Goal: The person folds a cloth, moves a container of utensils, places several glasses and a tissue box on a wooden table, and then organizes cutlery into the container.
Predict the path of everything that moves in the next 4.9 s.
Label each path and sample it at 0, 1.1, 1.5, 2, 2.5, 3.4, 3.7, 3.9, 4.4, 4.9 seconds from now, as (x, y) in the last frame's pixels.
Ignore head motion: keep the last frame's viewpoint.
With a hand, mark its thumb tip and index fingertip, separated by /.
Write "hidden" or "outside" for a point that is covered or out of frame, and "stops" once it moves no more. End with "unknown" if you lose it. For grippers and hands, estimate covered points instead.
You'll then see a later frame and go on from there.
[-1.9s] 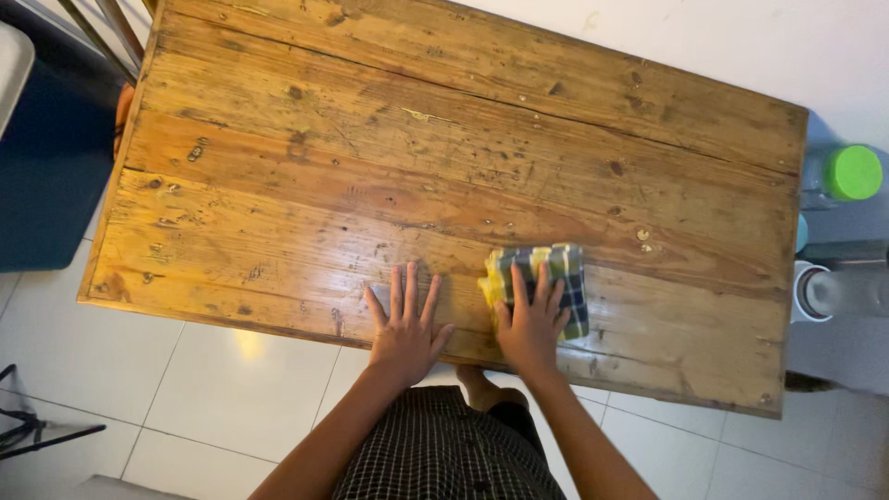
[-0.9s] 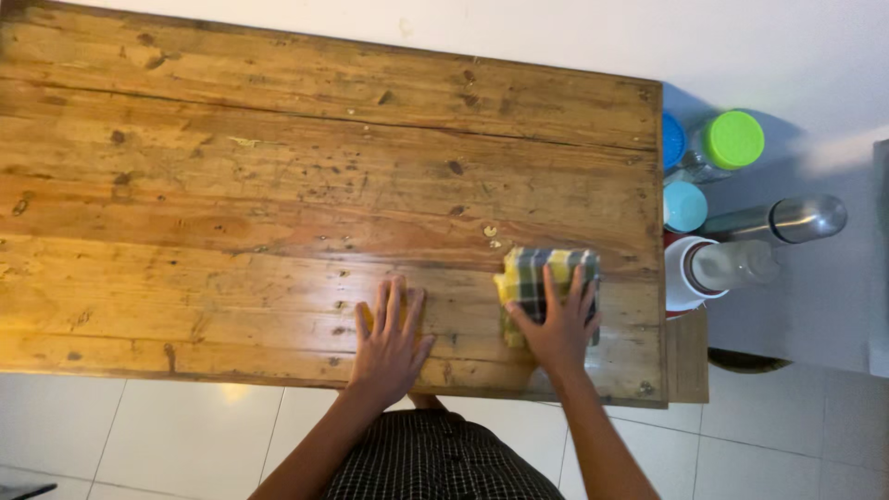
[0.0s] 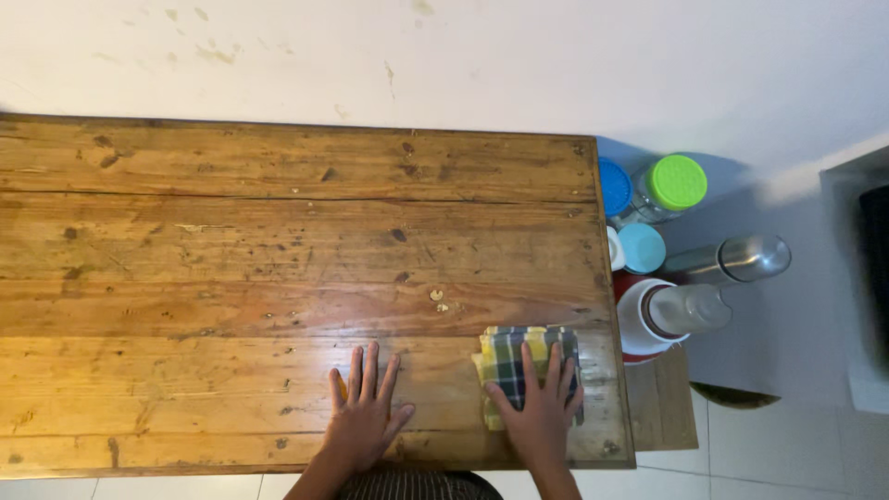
yellow and dark plaid cloth: (529, 371) (470, 327) (376, 357) (337, 315) (489, 333) (525, 242) (519, 219) (529, 245) (467, 210) (319, 167)
left hand: (410, 408)/(391, 358) (370, 409)/(365, 362) (256, 425)/(234, 378) (222, 431)/(201, 384) (309, 406)/(303, 357) (433, 296)/(429, 251) (425, 293)/(423, 255) (425, 294)/(424, 257) (430, 285)/(426, 248) (179, 303)/(160, 268)
right hand: (489, 390)/(527, 348) (429, 344)/(466, 301) (341, 386)/(372, 330) (304, 337)/(332, 289) (451, 333)/(492, 306) (493, 255)/(517, 219) (487, 229)/(513, 196) (497, 257)/(522, 222) (439, 223)/(463, 186) (282, 176)/(312, 141)

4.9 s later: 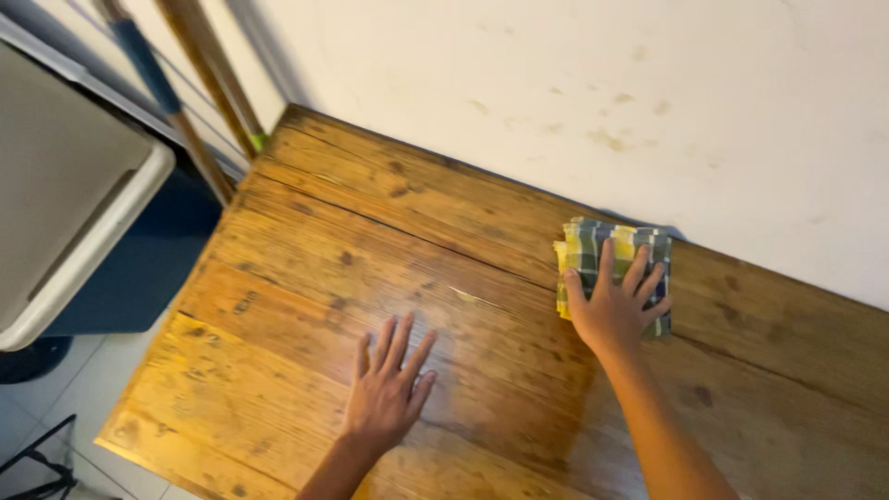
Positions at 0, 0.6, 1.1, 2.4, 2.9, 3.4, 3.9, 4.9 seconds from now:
yellow and dark plaid cloth: (615, 274) (231, 330) (503, 488) outside outside outside outside outside
left hand: (433, 374)/(431, 329) (194, 416)/(167, 392) outside/(445, 462) outside outside outside (445, 484)/(434, 414) (405, 489)/(407, 415)
right hand: (571, 269)/(614, 240) (204, 375)/(201, 318) outside/(468, 477) outside outside outside outside outside

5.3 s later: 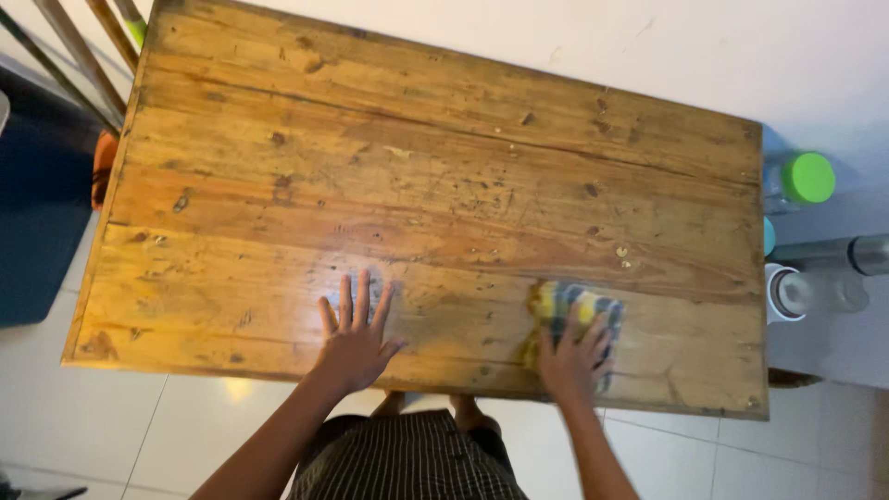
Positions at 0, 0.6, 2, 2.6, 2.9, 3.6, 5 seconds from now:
yellow and dark plaid cloth: (575, 329) (591, 361) (669, 322) (608, 247) (413, 341) (395, 306) (570, 276)
left hand: (403, 338)/(387, 284) (424, 338)/(401, 288) (595, 410)/(576, 336) (481, 367)/(451, 330) (351, 373)/(311, 348) (242, 365)/(195, 349) (469, 289)/(451, 251)
right hand: (541, 329)/(576, 304) (562, 359)/(593, 336) (639, 335)/(663, 298) (575, 260)/(597, 221) (393, 383)/(385, 332) (390, 339)/(380, 294) (543, 296)/(558, 258)

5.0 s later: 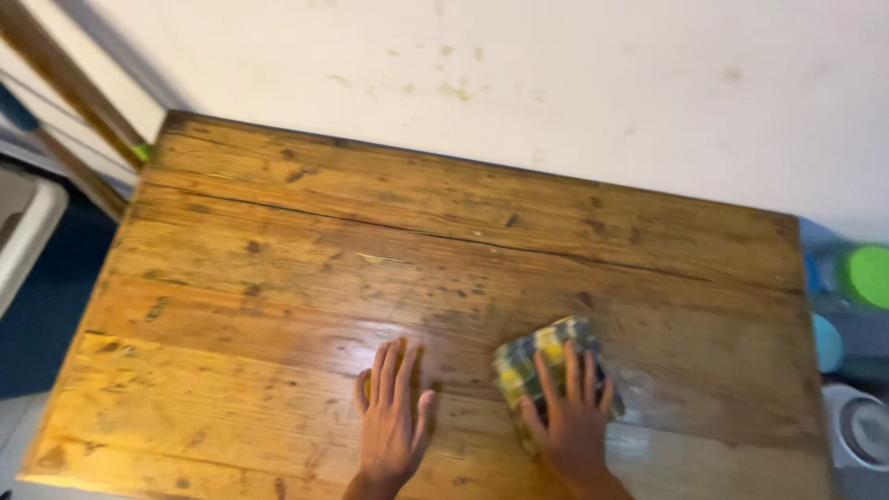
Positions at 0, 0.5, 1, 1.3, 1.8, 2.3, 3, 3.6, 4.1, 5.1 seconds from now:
yellow and dark plaid cloth: (556, 378) (192, 271) (359, 193) (588, 213) (681, 253) (288, 168) (184, 393) (712, 483) (774, 251) outside
left hand: (428, 391)/(410, 348) (211, 301)/(188, 274) (360, 222)/(342, 187) (575, 244)/(573, 203) (671, 276)/(671, 240) (294, 191)/(277, 159) (211, 426)/(167, 411) outside/(684, 461) (732, 275)/(725, 239) outside
right hand: (525, 400)/(541, 355) (198, 315)/(188, 273) (367, 215)/(372, 182) (577, 238)/(602, 212) (671, 280)/(702, 262) (296, 186)/(310, 151) (207, 413)/(193, 370) outside/(724, 483) (740, 271)/(765, 246) outside

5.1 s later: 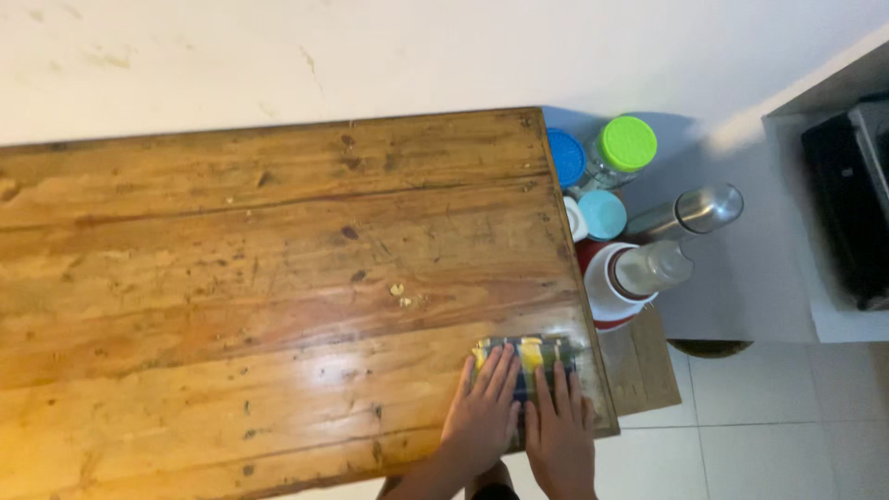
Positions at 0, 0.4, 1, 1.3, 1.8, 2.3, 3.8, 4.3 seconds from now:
left hand: (517, 406)/(512, 358) (551, 434)/(534, 388) outside outside outside outside outside outside
right hand: (530, 406)/(541, 369) (554, 426)/(558, 385) outside outside outside outside outside outside

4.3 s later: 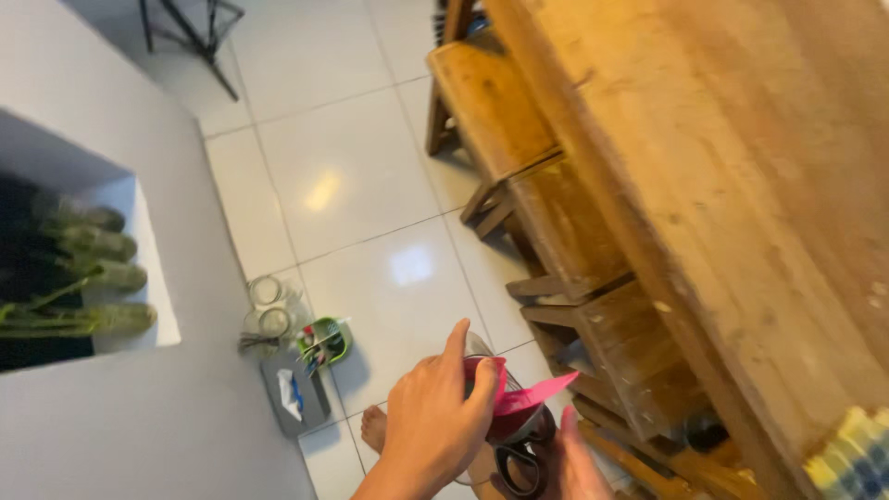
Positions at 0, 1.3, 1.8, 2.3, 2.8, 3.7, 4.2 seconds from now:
clear container of colorful utensils: (511, 417) (818, 386) (859, 369) outside outside outside outside
left hand: (491, 355)/(456, 317) outside outside outside outside outside outside
right hand: (572, 402)/(516, 408) outside outside outside outside outside outside

